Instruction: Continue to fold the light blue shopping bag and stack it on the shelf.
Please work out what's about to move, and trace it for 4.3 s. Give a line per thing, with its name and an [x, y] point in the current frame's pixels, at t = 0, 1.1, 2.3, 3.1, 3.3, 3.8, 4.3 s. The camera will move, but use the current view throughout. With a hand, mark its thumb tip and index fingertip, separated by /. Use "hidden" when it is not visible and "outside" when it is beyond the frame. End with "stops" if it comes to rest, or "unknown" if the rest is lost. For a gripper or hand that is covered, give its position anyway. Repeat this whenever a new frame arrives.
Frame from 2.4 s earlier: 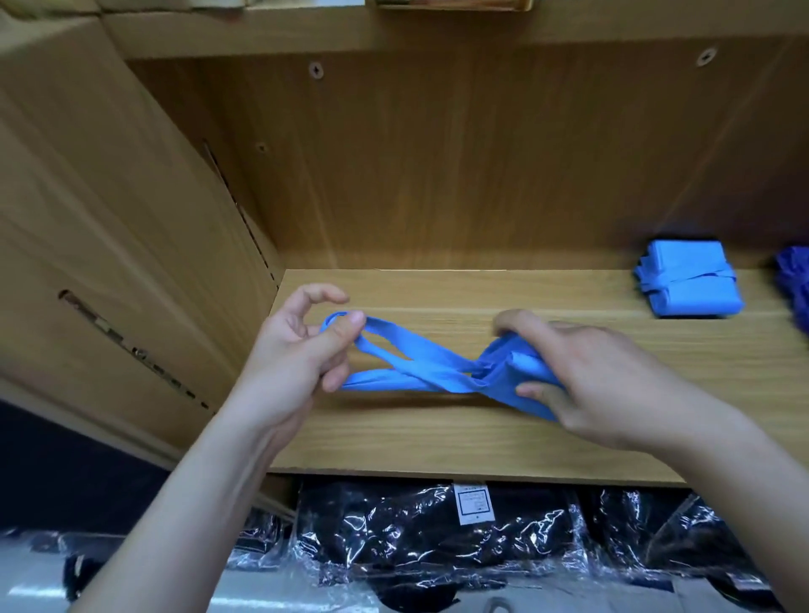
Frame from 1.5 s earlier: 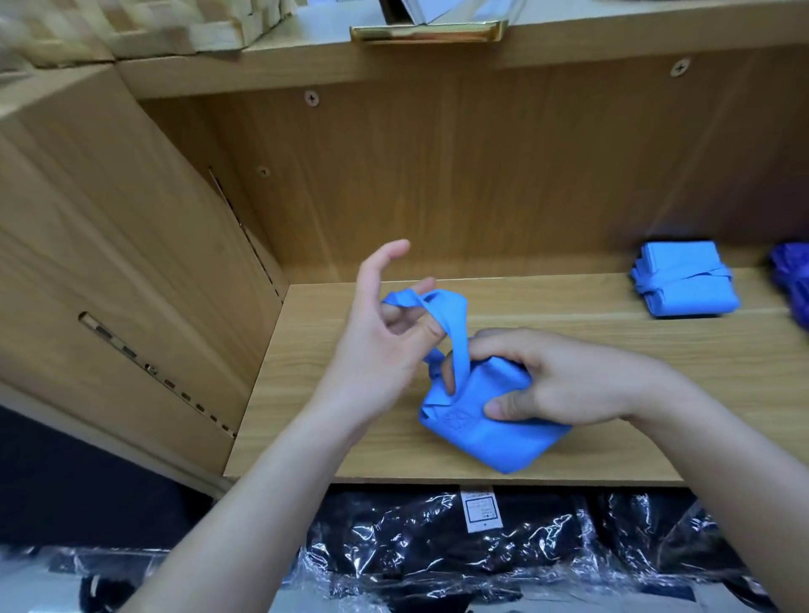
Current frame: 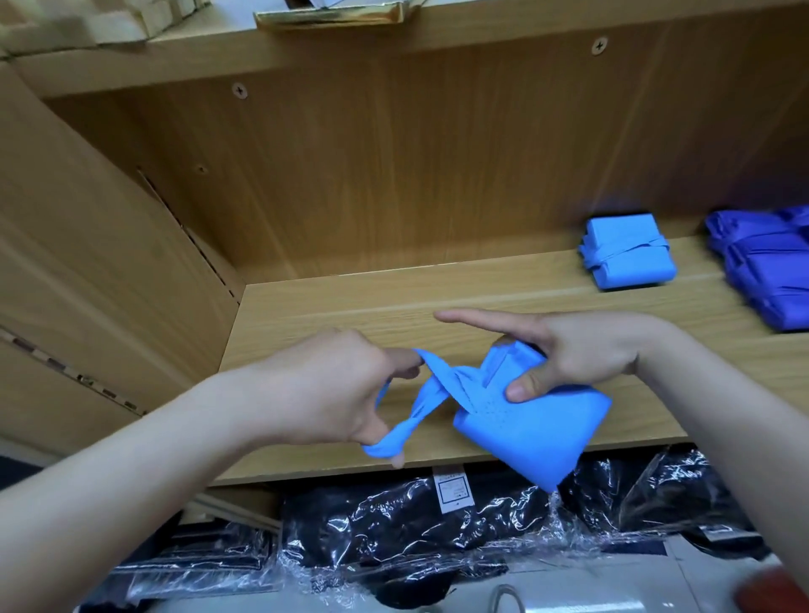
light blue shopping bag: [531, 417] [481, 389] [542, 437] [518, 384] [507, 366] [486, 339] [470, 319]
left hand: [403, 464]/[423, 372] [410, 360]/[417, 317] [399, 290]/[451, 267] [485, 439]/[489, 379] [484, 405]/[468, 373] [449, 356]/[449, 341] [470, 368]/[466, 371]
right hand: [501, 403]/[439, 318] [474, 374]/[452, 338] [526, 399]/[473, 355] [503, 352]/[494, 329] [507, 336]/[501, 314] [489, 321]/[504, 300] [471, 317]/[483, 291]

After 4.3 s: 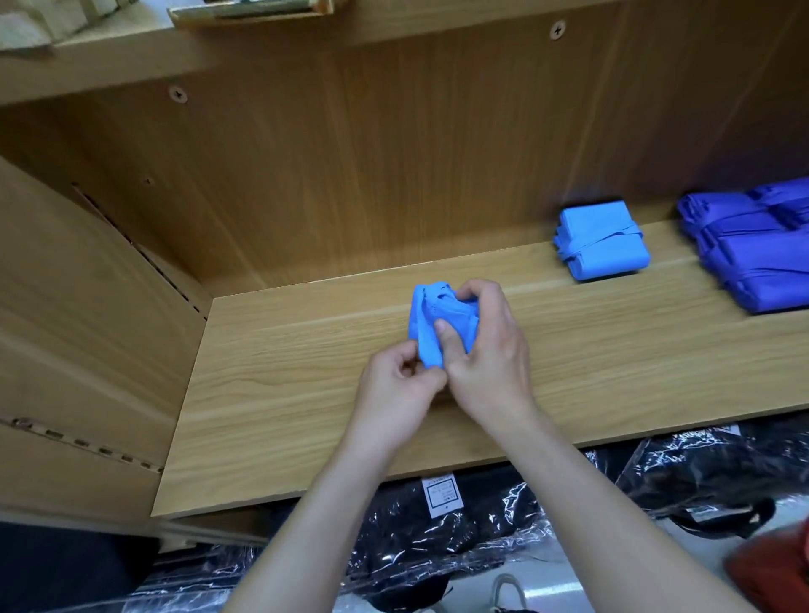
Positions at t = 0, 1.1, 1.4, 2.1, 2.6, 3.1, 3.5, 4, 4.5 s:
light blue shopping bag: [442, 324] [436, 360] [440, 415] [446, 352] [461, 398] [486, 365] [542, 399] [613, 353] [636, 303]
left hand: [444, 375]/[441, 378] [439, 363]/[433, 330] [419, 405]/[452, 349] [465, 391]/[416, 330] [487, 379]/[474, 346] [507, 336]/[478, 298] [544, 342]/[533, 310] [594, 354]/[599, 307] [627, 290]/[610, 256]
right hand: [444, 321]/[454, 293] [448, 306]/[458, 319] [421, 340]/[427, 358] [457, 352]/[483, 296] [467, 373]/[463, 327] [500, 342]/[502, 309] [554, 362]/[554, 339] [656, 339]/[650, 314] [641, 328]/[671, 265]

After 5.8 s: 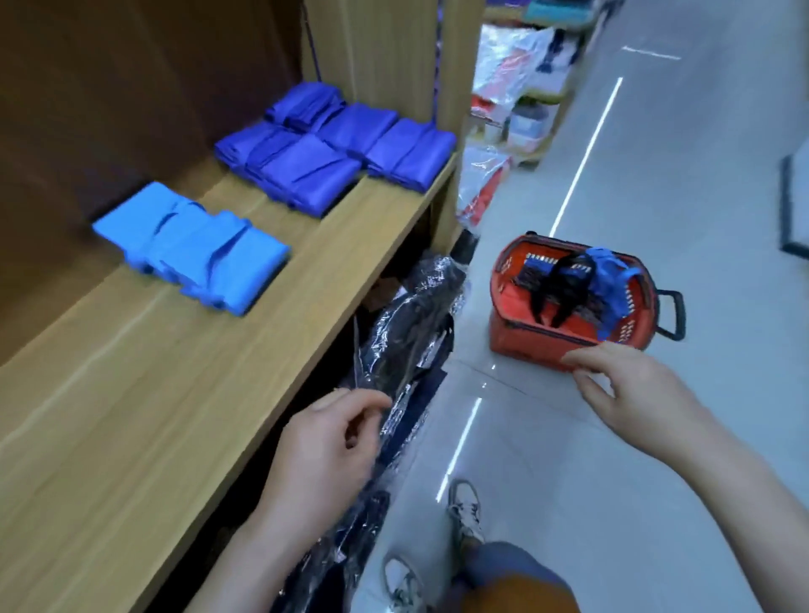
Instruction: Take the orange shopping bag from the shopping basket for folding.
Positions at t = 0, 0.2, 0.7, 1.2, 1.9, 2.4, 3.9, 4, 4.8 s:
light blue shopping bag: [611, 286] [611, 286] [611, 286] [611, 286] [633, 296] [655, 259] [685, 208] [665, 211] [555, 226]
left hand: [377, 421]/[395, 410] [464, 398]/[482, 395] [624, 306]/[644, 308] [632, 259]/[640, 264] [665, 240]/[670, 245] [638, 187]/[631, 168] [695, 106]/[703, 92] [707, 106]/[712, 91] [648, 216]/[628, 201]
right hand: [580, 383]/[562, 368] [672, 408]/[657, 390] outside [726, 285]/[720, 280] [633, 280]/[648, 257] [697, 232]/[697, 233] [766, 119]/[718, 119] [721, 153]/[701, 119] [647, 164]/[653, 88]

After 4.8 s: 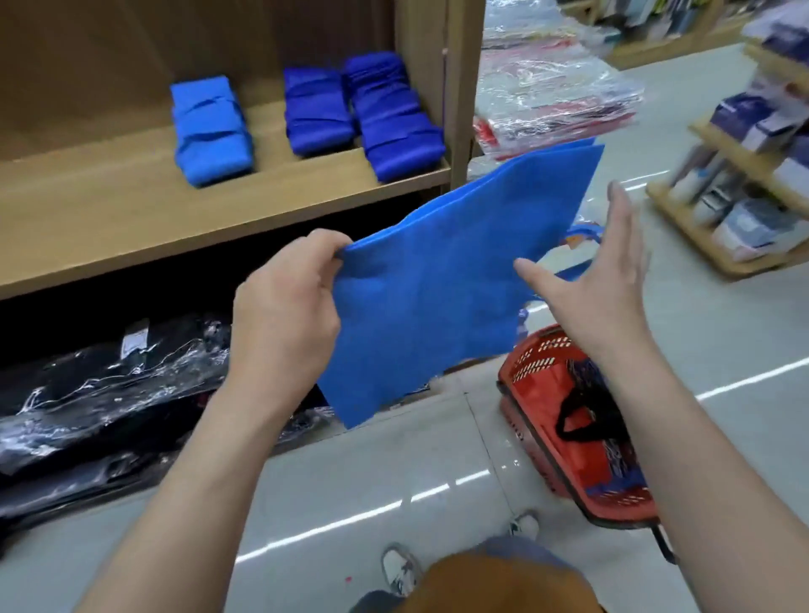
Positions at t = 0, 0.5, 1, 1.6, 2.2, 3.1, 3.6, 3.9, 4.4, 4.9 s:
light blue shopping bag: [449, 278] [169, 383] outside outside outside outside outside outside outside outside
left hand: [322, 262]/[350, 249] [14, 405]/[57, 334] outside outside outside outside outside outside outside outside
right hand: [514, 259]/[608, 189] [158, 308]/[159, 315] [7, 177]/outside outside [13, 237]/[19, 219] [65, 245]/[61, 241] [63, 220]/[83, 214] [76, 211]/[94, 212] [54, 241]/[75, 230] [81, 274]/[52, 254]

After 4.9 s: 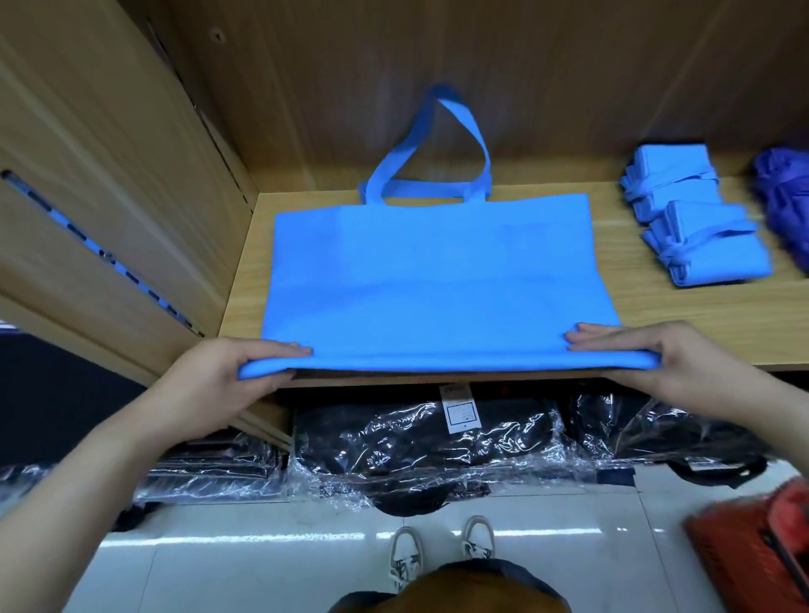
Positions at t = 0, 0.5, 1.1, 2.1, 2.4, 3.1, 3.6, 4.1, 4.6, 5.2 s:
light blue shopping bag: [436, 288] [441, 300] [439, 298] [435, 310] [430, 322] [459, 311] [438, 359] [430, 311] [422, 279] [410, 295]
left hand: [284, 377]/[311, 359] [304, 309]/[279, 337] [283, 330]/[309, 306] [286, 305]/[255, 327] [282, 308]/[250, 333] [371, 363]/[373, 335] [310, 427]/[387, 363] [386, 346]/[395, 338] [422, 332]/[403, 345] [406, 264]/[391, 216]
right hand: [591, 382]/[566, 350] [589, 292]/[605, 305] [594, 306]/[589, 280] [586, 304]/[599, 288] [597, 289]/[612, 298] [527, 279]/[534, 239] [458, 344]/[420, 327] [479, 387]/[458, 347] [467, 290]/[477, 314] [439, 287]/[448, 288]

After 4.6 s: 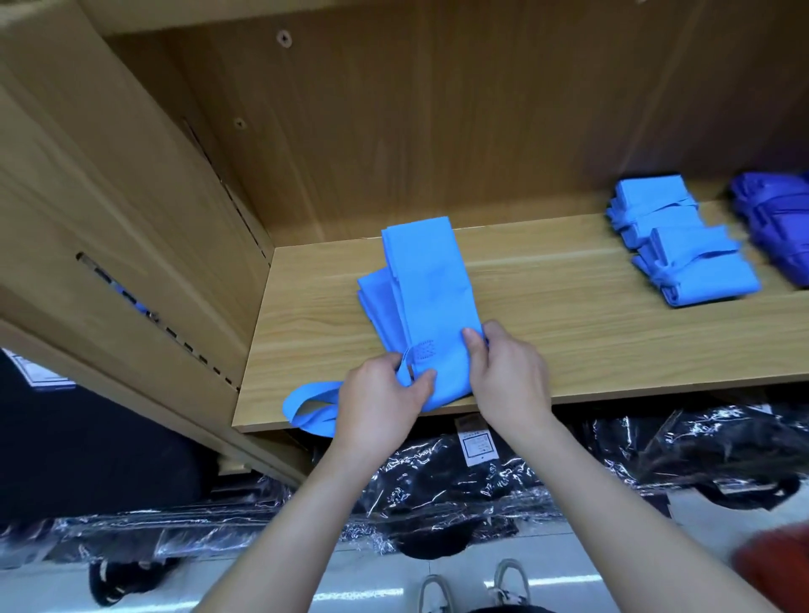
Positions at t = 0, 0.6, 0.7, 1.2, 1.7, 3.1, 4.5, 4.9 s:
light blue shopping bag: [427, 316] [417, 331] [418, 335] [424, 351] [450, 380] [446, 357] [457, 337] [456, 352]
left hand: [431, 366]/[413, 379] [411, 303]/[395, 261] [417, 312]/[392, 276] [415, 320]/[383, 286] [419, 308]/[421, 292] [424, 399]/[438, 377] [454, 332]/[461, 301] [452, 339]/[441, 315]
right hand: [469, 323]/[481, 345] [443, 323]/[452, 323] [445, 324]/[455, 324] [460, 344]/[458, 327] [425, 315]/[435, 312] [440, 318]/[457, 299] [462, 303]/[459, 293] [461, 303]/[442, 293]

